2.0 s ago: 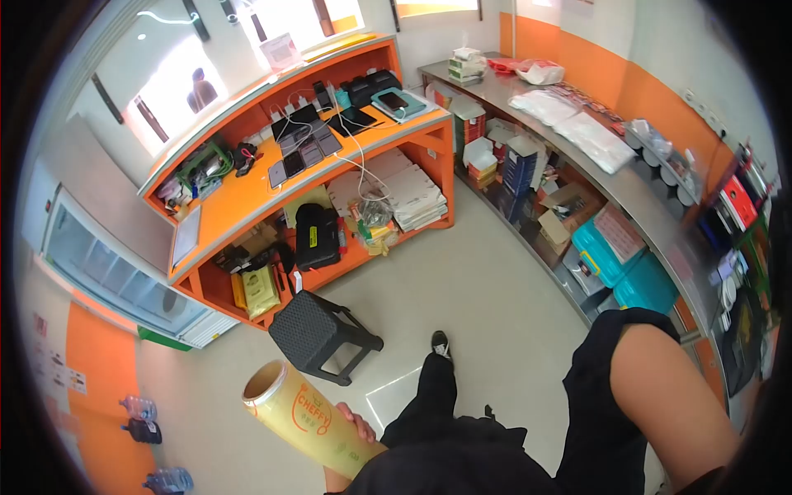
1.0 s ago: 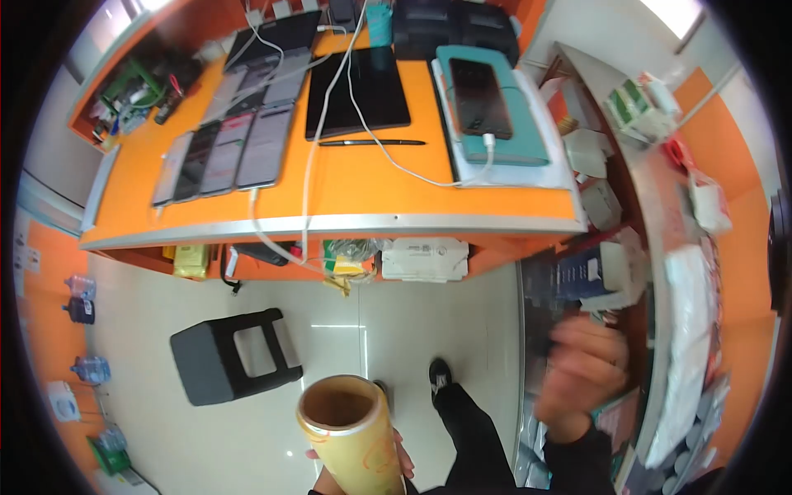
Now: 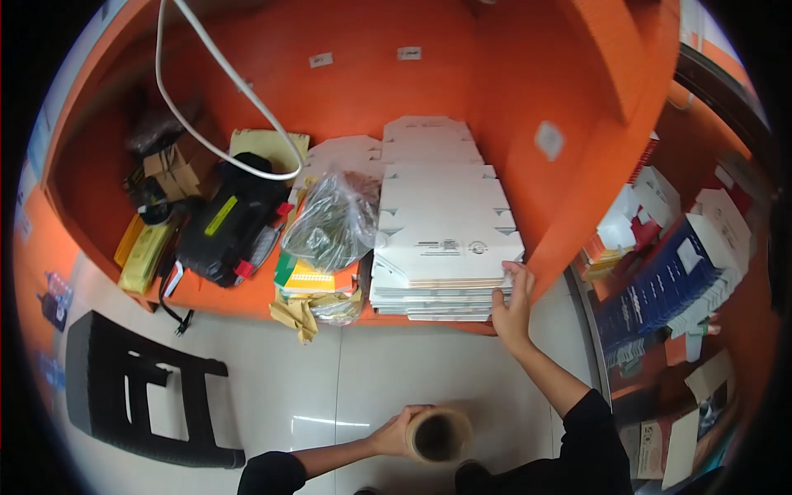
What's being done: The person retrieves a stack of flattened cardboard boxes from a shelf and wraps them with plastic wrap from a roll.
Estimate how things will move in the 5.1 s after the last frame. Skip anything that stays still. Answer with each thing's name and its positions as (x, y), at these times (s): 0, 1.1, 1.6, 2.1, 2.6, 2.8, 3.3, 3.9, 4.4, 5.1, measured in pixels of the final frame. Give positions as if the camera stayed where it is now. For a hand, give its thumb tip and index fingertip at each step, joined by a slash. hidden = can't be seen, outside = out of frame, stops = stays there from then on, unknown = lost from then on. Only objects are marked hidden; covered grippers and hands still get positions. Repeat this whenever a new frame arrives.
roll of plastic wrap: (439, 436) (434, 436) (435, 436) (436, 435) (353, 403) (276, 380) (253, 383) stops
left hand: (428, 454)/(424, 407) (420, 465)/(417, 414) (419, 465)/(416, 413) (417, 466)/(417, 412) (365, 436)/(353, 403) (300, 402)/(279, 382) (272, 397)/(240, 378) (363, 436)/(355, 427) (421, 329)/(426, 323) (411, 319)/(419, 315)
right hand: (496, 288)/(501, 266) (502, 266)/(504, 267) (488, 282)/(494, 269) (486, 298)/(501, 275) (491, 303)/(500, 281) (500, 313)/(507, 300) (479, 328)/(478, 317) (485, 308)/(480, 311) (481, 313)/(479, 314) (484, 309)/(485, 308)

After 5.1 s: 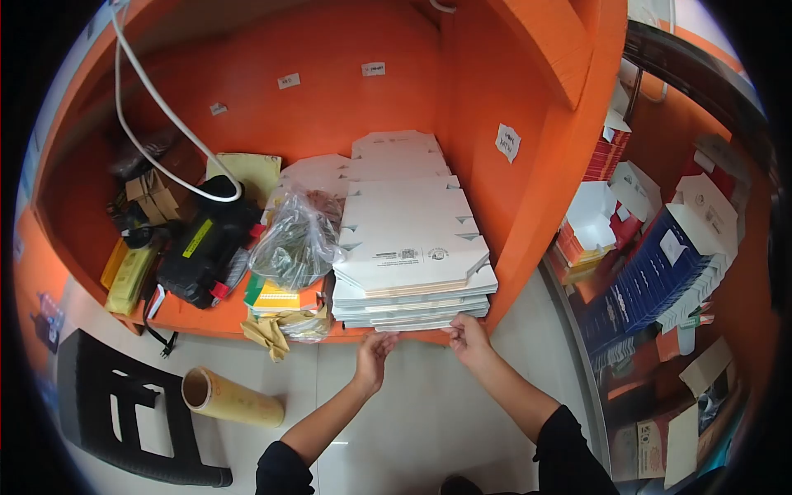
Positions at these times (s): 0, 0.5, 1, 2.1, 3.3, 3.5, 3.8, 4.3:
stack of flattened white boxes: (413, 251) (412, 251) (413, 252) (413, 252) (416, 292) (417, 293) (417, 293) (412, 297)
left hand: (376, 333)/(386, 328) (365, 312)/(382, 309) (351, 316)/(378, 310) (353, 318)/(377, 312) (365, 386)/(381, 375) (348, 395)/(366, 385) (329, 336)/(359, 336) (321, 325)/(353, 324)
right hand: (451, 319)/(453, 318) (465, 315)/(461, 318) (477, 311)/(463, 316) (477, 305)/(459, 317) (479, 360)/(464, 364) (494, 361)/(469, 362) (508, 324)/(480, 326) (490, 327)/(474, 324)

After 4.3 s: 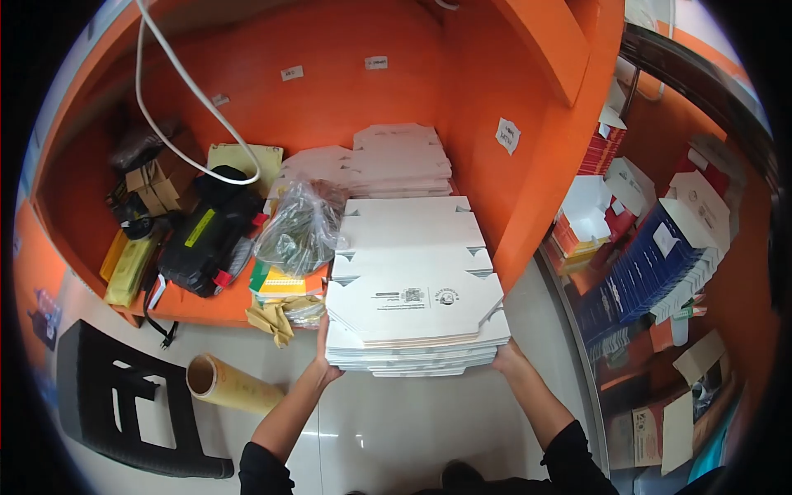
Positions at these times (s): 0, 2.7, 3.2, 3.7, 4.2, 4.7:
stack of flattened white boxes: (415, 283) (491, 414) (601, 388) (621, 375) (622, 378) (636, 369)
left hand: (327, 309)/(358, 309) (367, 435)/(392, 428) (532, 367)/(532, 378) (566, 333)/(564, 349) (575, 330)/(569, 344) (598, 320)/(582, 337)

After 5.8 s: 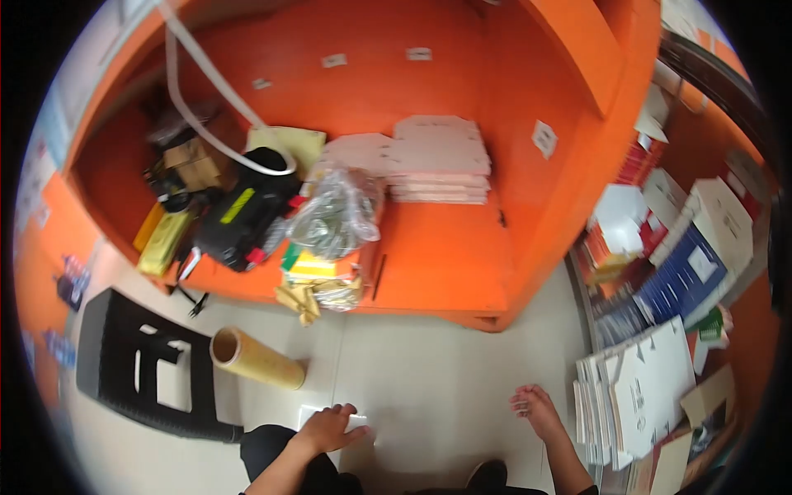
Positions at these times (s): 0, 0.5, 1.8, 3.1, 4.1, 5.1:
pile of colorful packaging topped with a clear bag: (332, 235) (332, 235) (333, 241) (304, 233) stops
thin black stick: (377, 277) (377, 277) (377, 277) (377, 277) (385, 268) (243, 283)
left hand: (366, 431)/(350, 414) (339, 484)/(320, 459) (287, 295)/(291, 300) (278, 278)/(256, 275) (374, 275)/(373, 271) (247, 267)/(246, 272)
right hand: (522, 392)/(518, 391) (535, 246)/(567, 232) (376, 248)/(372, 248) (375, 236)/(375, 230) (450, 318)/(452, 306) (405, 286)/(399, 268)

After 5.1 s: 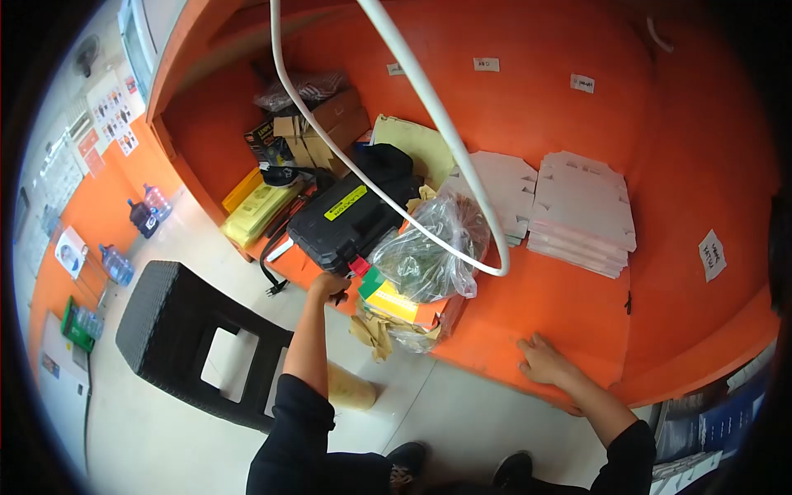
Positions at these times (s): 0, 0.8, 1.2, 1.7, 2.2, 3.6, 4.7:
thin black stick: (338, 297) (341, 295) (346, 286) (332, 207) hidden hidden hidden
left hand: (347, 282)/(344, 288) (331, 285)/(332, 287) (339, 283)/(337, 286) (358, 202)/(343, 201) (536, 288)/(532, 272) (539, 260)/(525, 242) (539, 261)/(525, 242)
right hand: (520, 363)/(520, 339) (514, 359)/(515, 336) (526, 337)/(529, 325) (617, 293)/(615, 291) (614, 285)/(624, 269) (615, 283)/(613, 276) (624, 275)/(623, 277)

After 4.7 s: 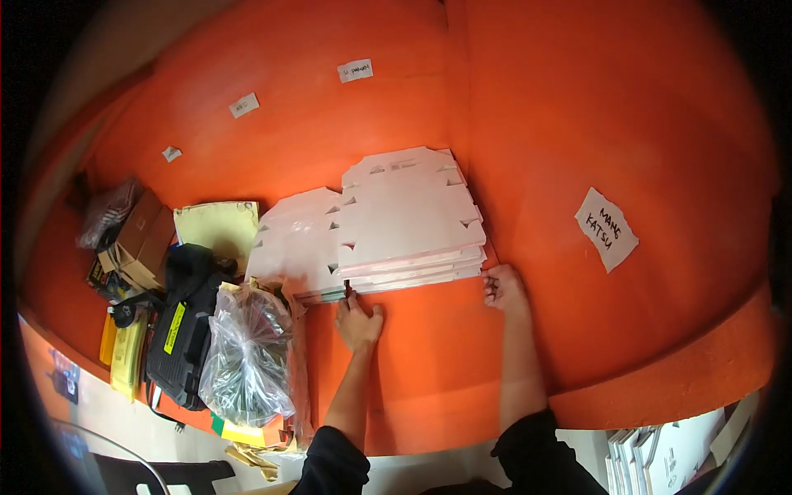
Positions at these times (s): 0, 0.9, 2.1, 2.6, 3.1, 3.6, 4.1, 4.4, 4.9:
left hand: (373, 306)/(349, 292) (374, 306)/(350, 292) (374, 307)/(351, 293) (374, 307)/(351, 293) (377, 305)/(352, 292) (377, 305)/(352, 293) (395, 310)/(383, 286) (415, 308)/(409, 282) (366, 281)/(379, 274)
right hand: (488, 270)/(487, 274) (482, 272)/(482, 271) (472, 267)/(474, 264) (473, 275)/(481, 263) (467, 286)/(477, 259) (464, 290)/(473, 264) stops

